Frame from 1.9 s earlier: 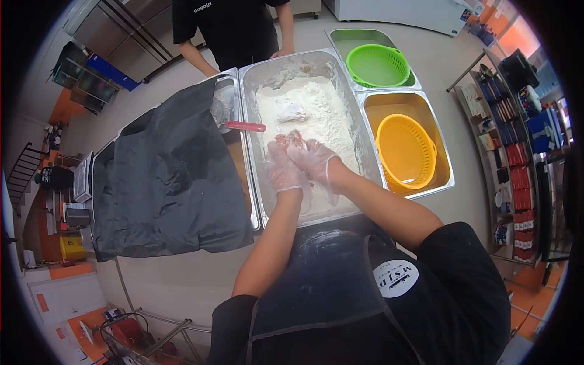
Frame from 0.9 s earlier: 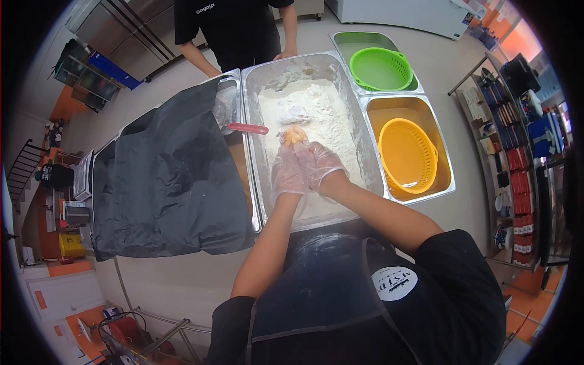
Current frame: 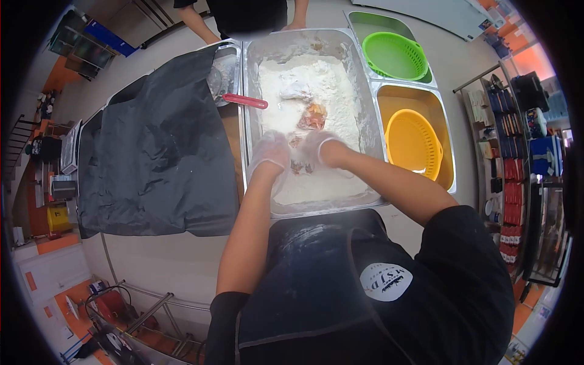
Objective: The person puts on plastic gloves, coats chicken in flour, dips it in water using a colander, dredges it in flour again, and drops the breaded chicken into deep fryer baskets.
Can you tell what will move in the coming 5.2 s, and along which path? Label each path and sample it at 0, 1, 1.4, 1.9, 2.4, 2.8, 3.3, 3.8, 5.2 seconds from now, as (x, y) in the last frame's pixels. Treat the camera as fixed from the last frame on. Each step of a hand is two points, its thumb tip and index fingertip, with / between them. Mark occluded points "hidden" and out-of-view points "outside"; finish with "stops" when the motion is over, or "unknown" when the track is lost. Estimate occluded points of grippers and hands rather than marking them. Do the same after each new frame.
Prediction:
raw chicken piece: (299, 153) (311, 150) (309, 142) (314, 150) (285, 152) (304, 156) (307, 159) hidden (321, 158)
left hand: (280, 138)/(280, 140) (294, 135)/(290, 145) (287, 127)/(294, 140) (305, 129)/(302, 135) (278, 136)/(297, 135) (296, 142)/(302, 152) (304, 136)/(292, 151) (293, 156)/(280, 149) (319, 156)/(318, 149)
right hand: (310, 150)/(306, 141) (316, 133)/(318, 139) (322, 126)/(319, 129) (309, 127)/(308, 138) (302, 147)/(297, 143) (312, 143)/(301, 146) (328, 160)/(321, 155) (321, 148)/(318, 138) (333, 167)/(334, 158)

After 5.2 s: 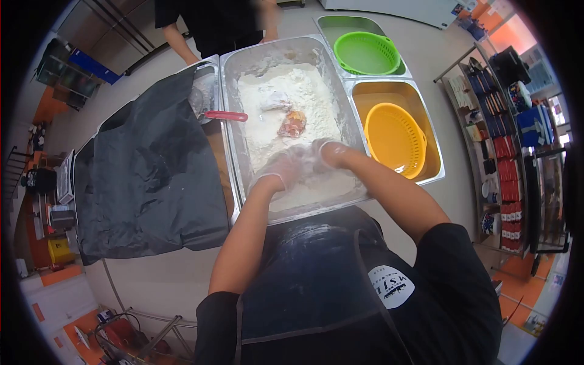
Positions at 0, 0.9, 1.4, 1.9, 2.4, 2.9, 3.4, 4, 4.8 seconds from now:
raw chicken piece: (306, 162) (294, 155) (287, 157) hidden hidden hidden (288, 154) (284, 158) hidden
left hand: (303, 160)/(301, 154) (267, 126)/(284, 146) (268, 132)/(264, 144) (280, 144)/(269, 143) (281, 129)/(283, 135) (281, 125)/(279, 135) (276, 150)/(290, 160) (281, 169)/(269, 171) (272, 159)/(261, 157)
right hand: (319, 169)/(319, 160) (285, 134)/(284, 139) (286, 134)/(287, 137) (292, 153)/(291, 142) (297, 131)/(308, 121) (294, 121)/(305, 121) (294, 132)/(283, 143) (276, 78)/(286, 73) (284, 128)/(288, 129)

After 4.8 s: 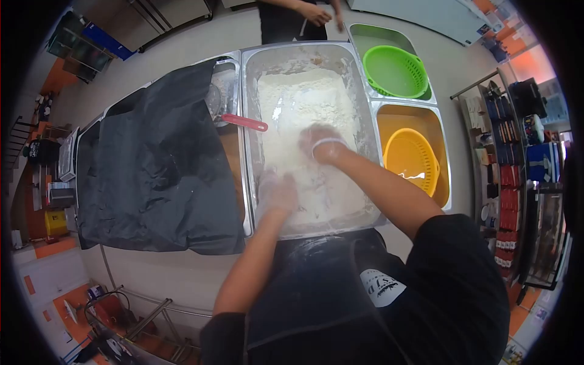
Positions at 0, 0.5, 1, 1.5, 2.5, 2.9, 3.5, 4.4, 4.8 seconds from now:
left hand: (288, 175)/(276, 169) (308, 165)/(291, 169) (294, 170)/(297, 177) (297, 163)/(304, 171) (321, 167)/(313, 168) (314, 167)/(315, 170) (307, 164)/(319, 171) (296, 155)/(288, 164) (300, 159)/(305, 166)
right hand: (303, 142)/(306, 142) (321, 173)/(327, 169) (317, 172)/(314, 174) (329, 170)/(322, 167) (311, 188)/(314, 183) (310, 168)/(301, 177) (310, 163)/(305, 167) (324, 158)/(323, 163) (314, 167)/(309, 171)

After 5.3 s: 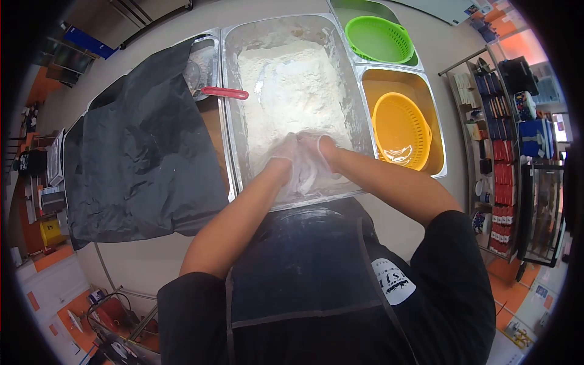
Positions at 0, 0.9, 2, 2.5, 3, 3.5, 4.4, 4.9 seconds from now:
raw chicken piece: (306, 169) (304, 167) (297, 163) (302, 148) (303, 167) (300, 154) (305, 168) (299, 162)
left hand: (295, 134)/(301, 144) (283, 130)/(283, 143) (283, 132)/(277, 145) (295, 133)/(278, 126) (285, 130)/(281, 145) (289, 116)/(289, 125) (294, 135)/(304, 149) (291, 149)/(277, 138)
right hand: (298, 137)/(295, 143) (313, 139)/(309, 148) (309, 141)/(302, 152) (308, 141)/(308, 134) (303, 144)/(301, 147) (293, 129)/(296, 135) (296, 145)/(291, 152) (326, 158)/(319, 140)

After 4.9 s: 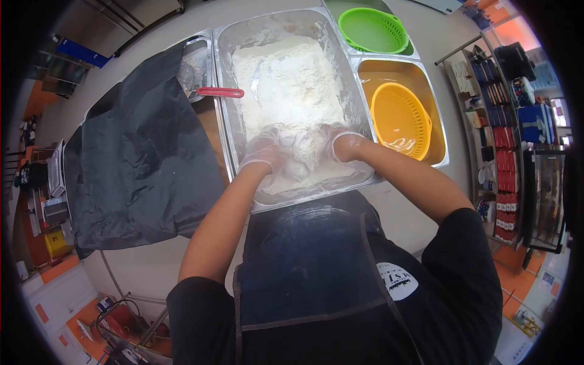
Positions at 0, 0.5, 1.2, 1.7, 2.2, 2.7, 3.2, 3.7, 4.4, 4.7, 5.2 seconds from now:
raw chicken piece: (299, 157) (303, 157) (298, 160) (295, 162) (293, 149) (320, 121) (374, 9) (377, 42) stops
left hand: (290, 145)/(275, 135) (288, 145)/(274, 139) (282, 137)/(275, 135) (266, 143)/(267, 138) (277, 125)/(282, 128) (277, 140)/(268, 143) (342, 159)/(335, 132) (311, 171)/(292, 147) (294, 180)/(297, 162) (301, 156)/(291, 143) (277, 144)/(281, 135)
right hand: (326, 152)/(318, 134) (313, 158)/(306, 140) (329, 147)/(334, 138) (310, 159)/(311, 148) (301, 146)/(302, 126) (323, 129)/(320, 122) (381, 12)/(383, 9) (351, 71)/(348, 68) (337, 153)/(339, 147) (329, 155)/(329, 144) (335, 146)/(329, 140)

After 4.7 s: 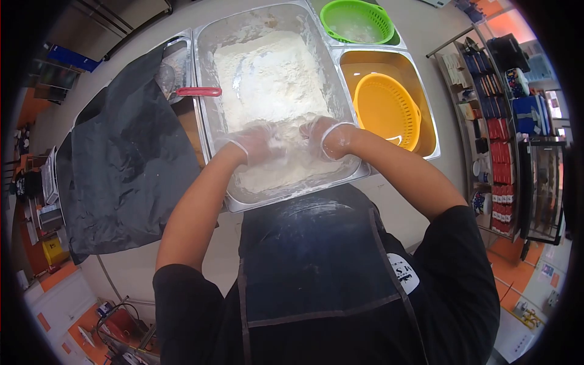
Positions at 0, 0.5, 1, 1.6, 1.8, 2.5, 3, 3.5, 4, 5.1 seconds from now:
flour-coated chicken piece: hidden (271, 140) (275, 131) (343, 32) (355, 12) (364, 21) (364, 21) hidden hidden hidden
pink and yellow chicken piece: hidden hidden hidden hidden hidden (267, 136) (302, 103) (341, 12) (334, 20) hidden
left hand: (282, 152)/(272, 139) (258, 141)/(262, 132) (265, 135)/(266, 126) (266, 154)/(262, 147) (280, 151)/(274, 146) (279, 138)/(264, 131) (272, 163)/(260, 149) (265, 161)/(261, 153) (264, 163)/(261, 156) (268, 164)/(266, 156)
right hand: (311, 150)/(311, 139) (318, 141)/(313, 135) (302, 144)/(297, 139) (347, 30)/(346, 23) (358, 8)/(360, 3) (291, 140)/(285, 137) (323, 91)/(319, 88) (346, 7)/(349, 6) (368, 8)/(373, 6) (392, 15)/(397, 17)

